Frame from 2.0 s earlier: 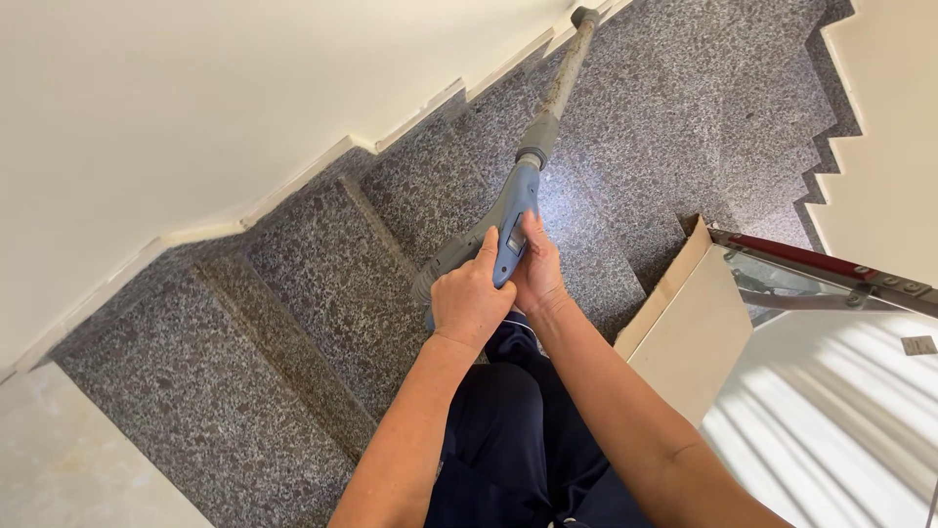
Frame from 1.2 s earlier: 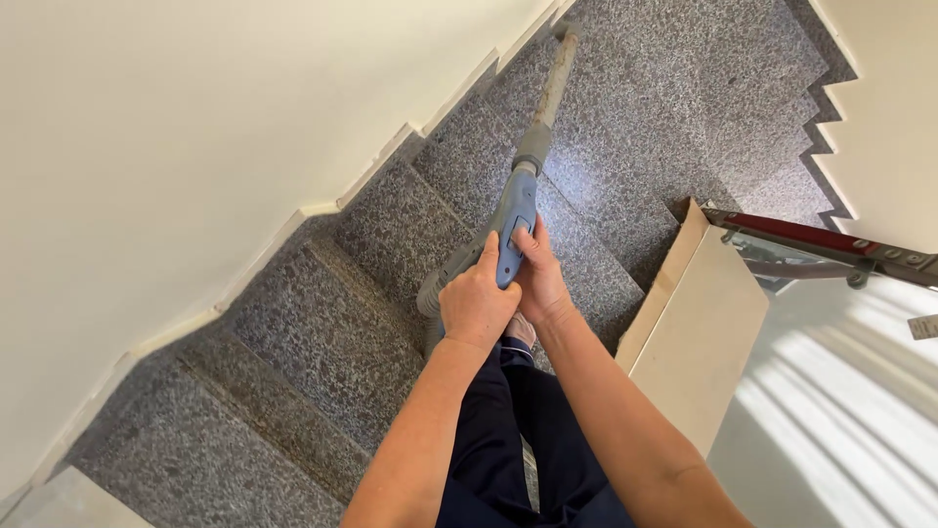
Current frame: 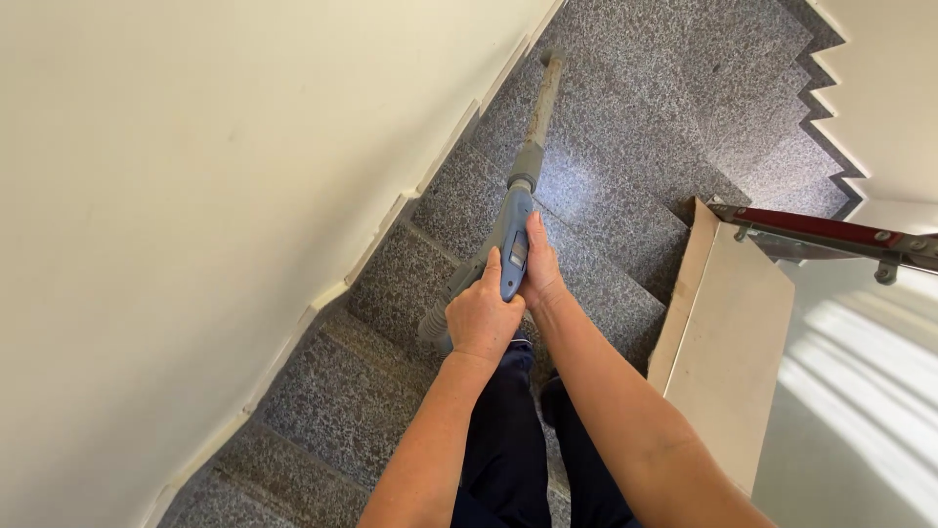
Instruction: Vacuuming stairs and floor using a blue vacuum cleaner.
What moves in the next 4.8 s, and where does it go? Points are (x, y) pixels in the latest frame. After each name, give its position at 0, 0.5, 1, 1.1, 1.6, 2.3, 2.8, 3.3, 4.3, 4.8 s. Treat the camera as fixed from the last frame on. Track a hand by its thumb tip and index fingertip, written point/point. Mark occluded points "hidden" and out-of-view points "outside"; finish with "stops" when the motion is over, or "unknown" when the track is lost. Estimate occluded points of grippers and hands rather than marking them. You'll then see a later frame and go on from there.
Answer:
vacuum wand with blue handle and gray hose: (516, 202) (513, 181) (496, 192) (492, 193) (484, 222) (483, 253) (490, 261) (516, 245) (576, 105) (563, 82)
left hand: (513, 298)/(490, 248) (514, 263)/(494, 224) (499, 274)/(479, 234) (496, 276)/(475, 238) (490, 303)/(468, 267) (500, 329)/(471, 305) (509, 347)/(479, 313) (543, 333)/(506, 300) (581, 177)/(560, 142) (565, 151)/(547, 116)
right hand: (539, 213)/(512, 220) (514, 177)/(514, 174) (492, 198)/(501, 183) (487, 201)/(505, 184) (478, 229)/(497, 208) (476, 263)/(494, 239) (482, 270)/(498, 246) (505, 257)/(521, 233) (569, 117)/(577, 112) (557, 93)/(569, 90)

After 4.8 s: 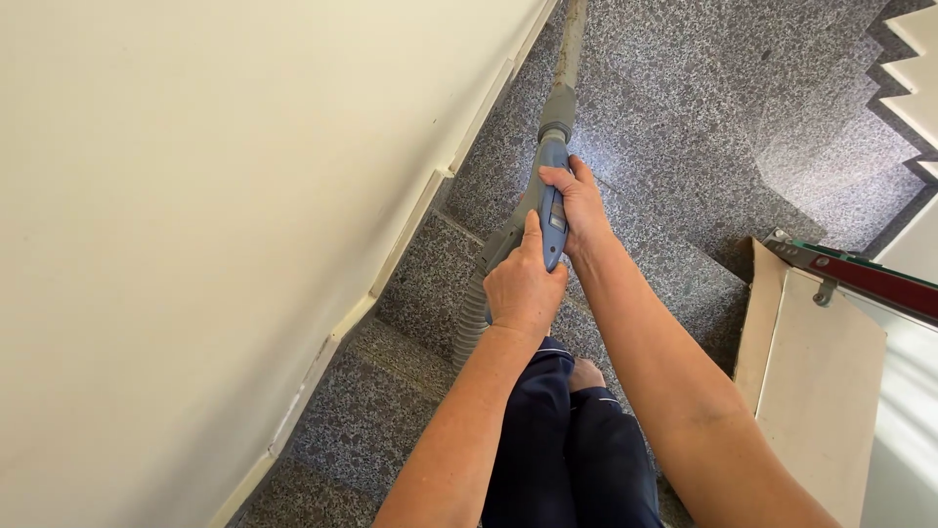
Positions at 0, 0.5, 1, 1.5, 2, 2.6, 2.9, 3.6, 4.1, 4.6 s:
vacuum wand with blue handle and gray hose: (551, 154) (542, 149) (528, 192) (528, 237) (525, 268) (542, 279) (564, 310) (585, 486) outside outside
left hand: (561, 266)/(528, 212) (548, 256)/(516, 206) (542, 302)/(506, 253) (548, 348)/(511, 303) (557, 381)/(511, 334) (572, 391)/(526, 340) (602, 460)/(553, 394) outside outside outside
right hand: (543, 171)/(565, 152) (532, 166)/(553, 143) (519, 214)/(539, 186) (518, 260)/(539, 227) (516, 289)/(537, 252) (526, 288)/(547, 253) (572, 310)/(589, 283) (619, 418)/(567, 424) outside outside

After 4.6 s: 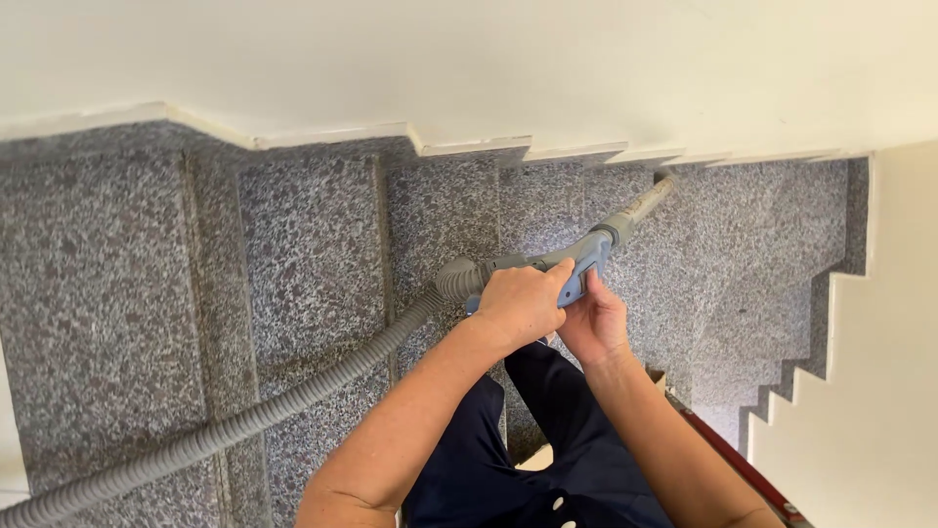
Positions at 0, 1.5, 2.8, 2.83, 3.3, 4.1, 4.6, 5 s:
vacuum wand with blue handle and gray hose: (594, 246) outside outside outside outside outside hidden hidden
left hand: (556, 310)/(567, 261) outside outside outside outside outside unknown
right hand: (597, 271)/(572, 258) outside outside outside outside outside outside outside

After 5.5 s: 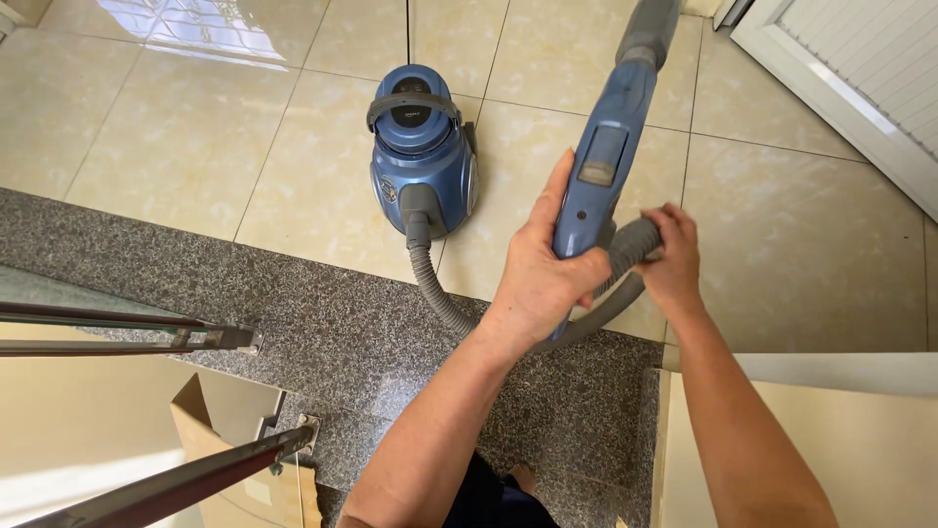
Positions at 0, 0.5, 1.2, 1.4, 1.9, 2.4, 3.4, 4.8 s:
vacuum wand with blue handle and gray hose: (626, 100) outside (552, 15) (560, 4) outside outside outside outside
blue vacuum cleaner canister: (422, 154) (422, 154) (422, 154) (422, 154) (422, 154) (422, 154) (405, 158) (369, 106)
left hand: (605, 254)/(568, 156) (572, 133)/(552, 57) (575, 98)/(539, 62) (589, 78)/(551, 55) (648, 37)/outside (505, 107)/(483, 88) (412, 144)/(410, 136) (455, 117)/(446, 108)
right hand: (626, 261)/(647, 214) (609, 205)/(620, 167) (545, 46)/(560, 55) (553, 33)/(565, 34) outside (599, 2)/outside (493, 36)/(527, 17) (468, 4)/outside

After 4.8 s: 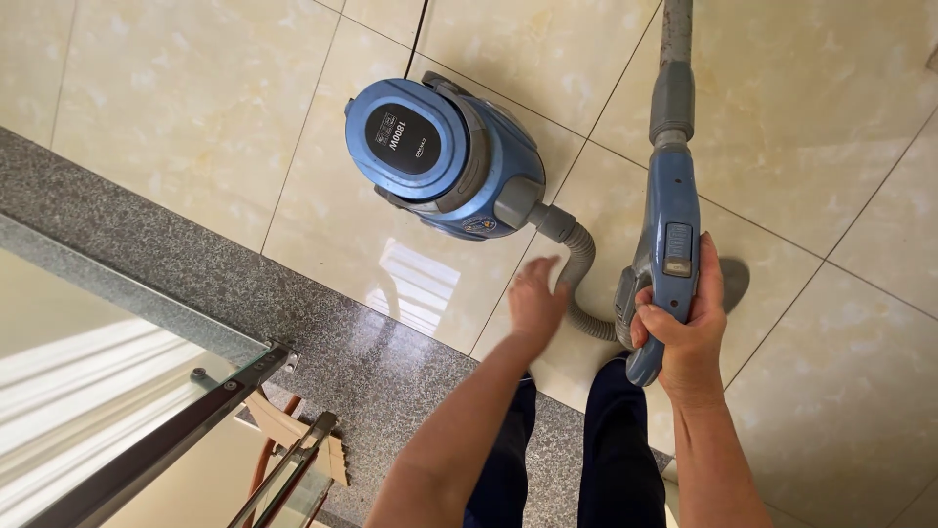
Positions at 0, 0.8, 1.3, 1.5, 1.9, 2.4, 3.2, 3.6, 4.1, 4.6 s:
vacuum wand with blue handle and gray hose: (671, 173) (858, 114) (916, 89) (909, 38) outside outside outside outside outside outside
left hand: (564, 285)/(555, 257) (843, 228)/(801, 211) (925, 214)/(841, 184) (920, 171)/(828, 144) (834, 118)/(746, 85) outside outside outside outside outside
right hand: (648, 307)/(700, 233) (836, 261)/(881, 172) (887, 229)/(929, 152) (862, 191)/(918, 113) (768, 110)/(813, 54) outside outside outside outside outside

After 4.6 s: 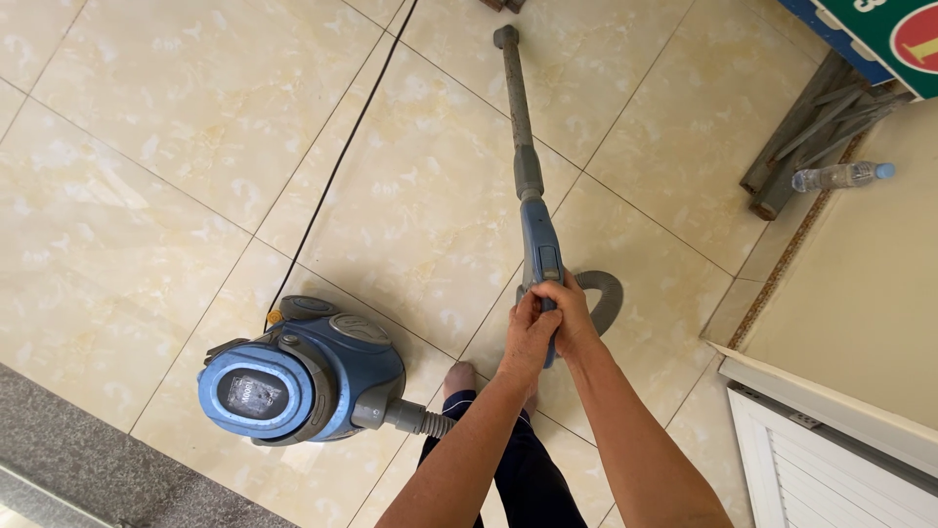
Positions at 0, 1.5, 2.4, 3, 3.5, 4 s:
vacuum wand with blue handle and gray hose: (535, 217) (529, 318) (427, 238) (436, 228) (503, 288) (521, 294)
left hand: (557, 310)/(543, 290) (596, 442)/(575, 411) (521, 323)/(489, 291) (519, 317)/(493, 285) (584, 405)/(562, 363) (591, 414)/(579, 390)
right hand: (538, 287)/(538, 271) (546, 394)/(554, 374) (467, 304)/(463, 270) (469, 292)/(472, 262) (536, 367)/(536, 331) (550, 375)/(556, 336)

